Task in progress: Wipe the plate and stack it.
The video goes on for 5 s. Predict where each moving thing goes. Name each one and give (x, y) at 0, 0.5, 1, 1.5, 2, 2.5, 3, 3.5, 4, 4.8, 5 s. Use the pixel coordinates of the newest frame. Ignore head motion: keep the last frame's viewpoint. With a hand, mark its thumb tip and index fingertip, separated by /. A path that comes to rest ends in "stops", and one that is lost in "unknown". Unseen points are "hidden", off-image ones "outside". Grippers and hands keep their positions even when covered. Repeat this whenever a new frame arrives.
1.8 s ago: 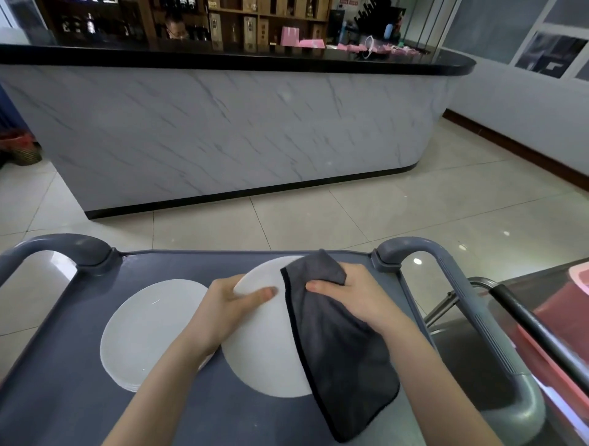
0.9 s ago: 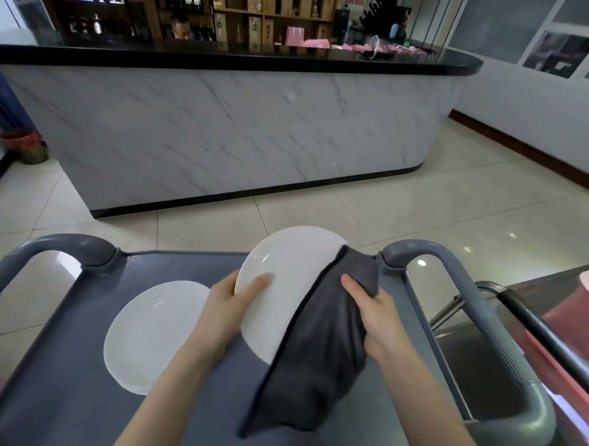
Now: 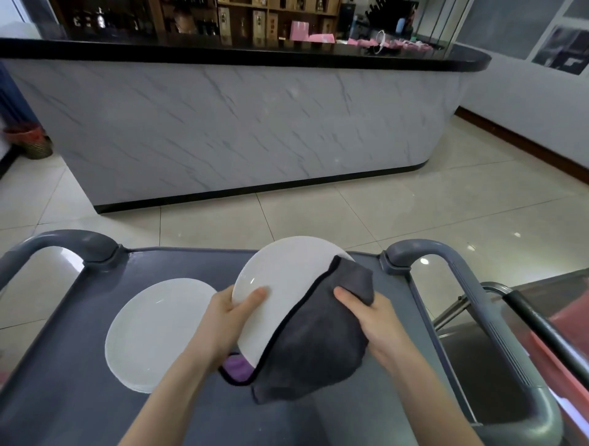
white round plate: (299, 305) (302, 294) (297, 313) (290, 332) (303, 317) (289, 301) (289, 314) (286, 288) (282, 281) (299, 304) (291, 303)
gray and purple cloth: (311, 336) (313, 336) (330, 343) (333, 349) (329, 333) (323, 343) (307, 342) (288, 344) (307, 330) (341, 294) (341, 314)
left hand: (266, 285)/(271, 293) (271, 289)/(273, 291) (271, 274)/(277, 275) (283, 284)/(284, 290) (273, 295)/(281, 303) (242, 269)/(254, 286) (262, 298)/(254, 283) (261, 288)/(237, 272) (261, 280)/(237, 261) (290, 290)/(262, 232) (273, 297)/(256, 236)
right hand: (333, 287)/(333, 285) (340, 274)/(336, 273) (327, 276)/(328, 270) (309, 296)/(307, 283) (334, 292)/(334, 283) (323, 303)/(317, 292) (307, 352)/(301, 319) (302, 301)/(303, 272) (319, 268)/(340, 236) (283, 271)/(284, 231) (330, 260)/(329, 227)

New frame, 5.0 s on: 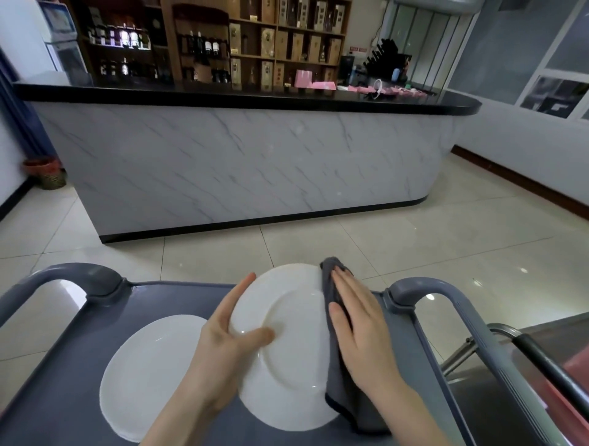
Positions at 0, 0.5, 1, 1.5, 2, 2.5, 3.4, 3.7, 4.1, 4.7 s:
white round plate: (294, 346) (291, 349) (271, 315) (274, 285) (272, 314) (265, 344) (276, 341) (301, 336) (355, 338) (368, 351)
gray and purple cloth: (344, 359) (333, 348) (336, 362) (276, 383) (324, 341) (311, 363) (310, 402) (331, 402) (375, 421) (401, 418)
left hand: (277, 340)/(261, 276) (267, 340)/(260, 277) (247, 309)/(227, 266) (253, 288)/(238, 256) (251, 314)/(239, 275) (238, 326)/(219, 289) (234, 310)/(234, 290) (259, 302)/(257, 283) (325, 306)/(322, 305) (324, 320)/(323, 330)
right hand: (333, 301)/(331, 267) (324, 294)/(319, 264) (332, 317)/(338, 279) (274, 374)/(279, 330) (278, 366)/(269, 325) (273, 385)/(251, 349) (297, 348)/(298, 309) (309, 411)/(320, 345) (420, 364)/(405, 337) (416, 340)/(418, 336)

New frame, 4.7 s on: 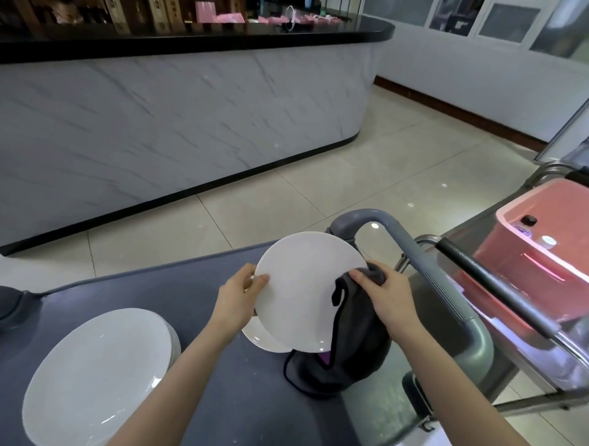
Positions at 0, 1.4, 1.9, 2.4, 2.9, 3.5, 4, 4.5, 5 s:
white round plate: (311, 292) (283, 305) stops
white round plate: (98, 380) (98, 380) (98, 380) (98, 380) (104, 374) (109, 364) (206, 325) (248, 302) (219, 291)
gray and purple cloth: (348, 340) (331, 358) (312, 361) (215, 384) (201, 389) (209, 389) (274, 323) (270, 321) (247, 339)
left hand: (265, 275)/(265, 285) (241, 321)/(240, 316) (199, 322)/(200, 307) (46, 394)/(31, 370) (37, 407)/(38, 385) (54, 377)/(38, 355) (149, 320)/(139, 289) (182, 290)/(189, 263) (147, 286)/(147, 259)
right hand: (352, 270)/(354, 265) (318, 302)/(315, 294) (291, 313)/(295, 295) (157, 345)/(169, 321) (161, 344)/(169, 334) (176, 342)/(170, 334) (272, 244)/(279, 228) (226, 352)/(201, 326) (230, 357)/(208, 332)

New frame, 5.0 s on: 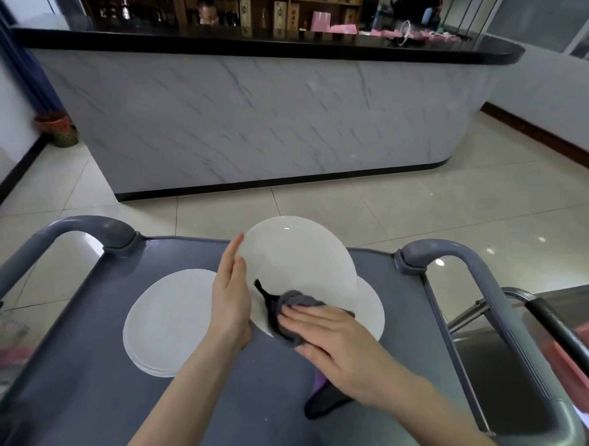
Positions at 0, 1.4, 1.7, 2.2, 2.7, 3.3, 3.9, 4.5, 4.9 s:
white round plate: (296, 279) (290, 289) (282, 291) (287, 287) (295, 287) (286, 290) (299, 309) (286, 333) (299, 290)
gray and purple cloth: (313, 331) (291, 320) (330, 358) (323, 342) (293, 336) (326, 326) (359, 322) (354, 340) (323, 340)
left hand: (238, 256)/(245, 233) (230, 257)/(241, 237) (221, 264)/(230, 240) (229, 262)/(236, 238) (234, 264)/(242, 241) (225, 266)/(233, 241) (245, 262)/(260, 243) (274, 257)/(292, 248) (261, 278)/(252, 257)
right hand: (295, 341)/(280, 312) (251, 301)/(234, 270) (306, 273)/(304, 248) (285, 255)/(284, 231) (265, 299)/(252, 268) (332, 260)/(335, 239) (321, 255)/(318, 234) (324, 280)/(317, 262) (345, 280)/(344, 274)

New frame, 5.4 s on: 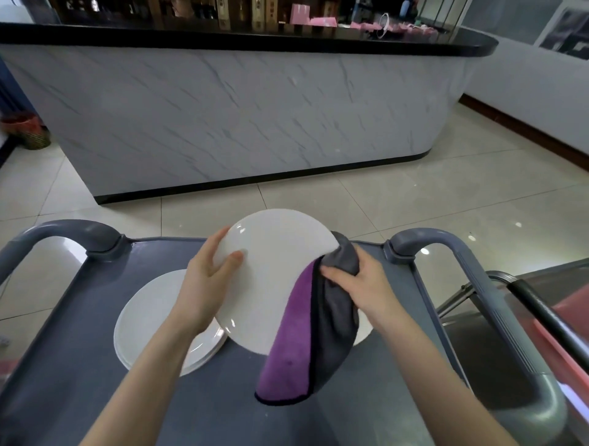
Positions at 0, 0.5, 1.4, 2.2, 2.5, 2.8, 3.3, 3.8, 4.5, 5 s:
white round plate: (280, 281) (272, 281) (284, 333) (294, 294) (288, 276) (286, 297) (286, 282) (292, 293) (290, 299) (285, 326)
gray and purple cloth: (315, 326) (294, 344) (329, 349) (336, 315) (316, 328) (324, 323) (307, 346) (336, 327) (339, 329) (336, 340)
left hand: (240, 249)/(242, 228) (227, 257)/(222, 236) (275, 270)/(288, 254) (267, 249)/(275, 241) (246, 247)/(252, 235) (260, 252)/(271, 243) (248, 255)/(252, 242) (265, 244)/(259, 222) (254, 244)/(266, 236) (281, 259)/(286, 266)
right hand: (320, 266)/(326, 249) (311, 296)/(313, 282) (318, 281)/(314, 268) (333, 252)/(329, 233) (339, 273)/(339, 265) (334, 260)/(331, 243) (332, 298)/(331, 288) (339, 265)/(336, 253) (335, 260)/(331, 244) (319, 279)/(315, 269)

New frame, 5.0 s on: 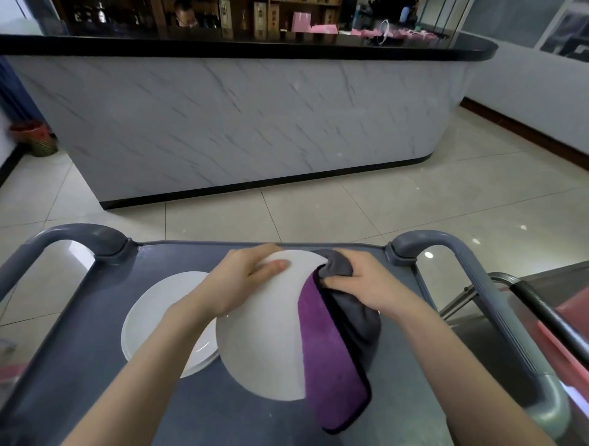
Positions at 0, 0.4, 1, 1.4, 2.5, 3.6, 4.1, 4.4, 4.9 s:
white round plate: (287, 325) (290, 286) (293, 285) (286, 292) (278, 288) (279, 273) (292, 287) (286, 292) (265, 281)
gray and purple cloth: (338, 338) (301, 332) (311, 329) (327, 313) (291, 330) (288, 340) (317, 321) (339, 332) (319, 325)
left hand: (284, 260)/(288, 267) (239, 255)/(255, 262) (254, 264)/(259, 261) (269, 249)/(271, 253) (264, 287)/(245, 268) (238, 247)/(239, 227) (261, 252)/(271, 237) (251, 257)/(260, 239) (222, 250)/(225, 230)
right hand: (321, 279)/(317, 269) (335, 283)/(333, 273) (343, 280)/(340, 270) (331, 269)/(327, 250) (301, 337)/(294, 296) (287, 331)/(289, 283) (297, 254)/(302, 221) (322, 250)/(325, 222) (317, 284)/(322, 248)

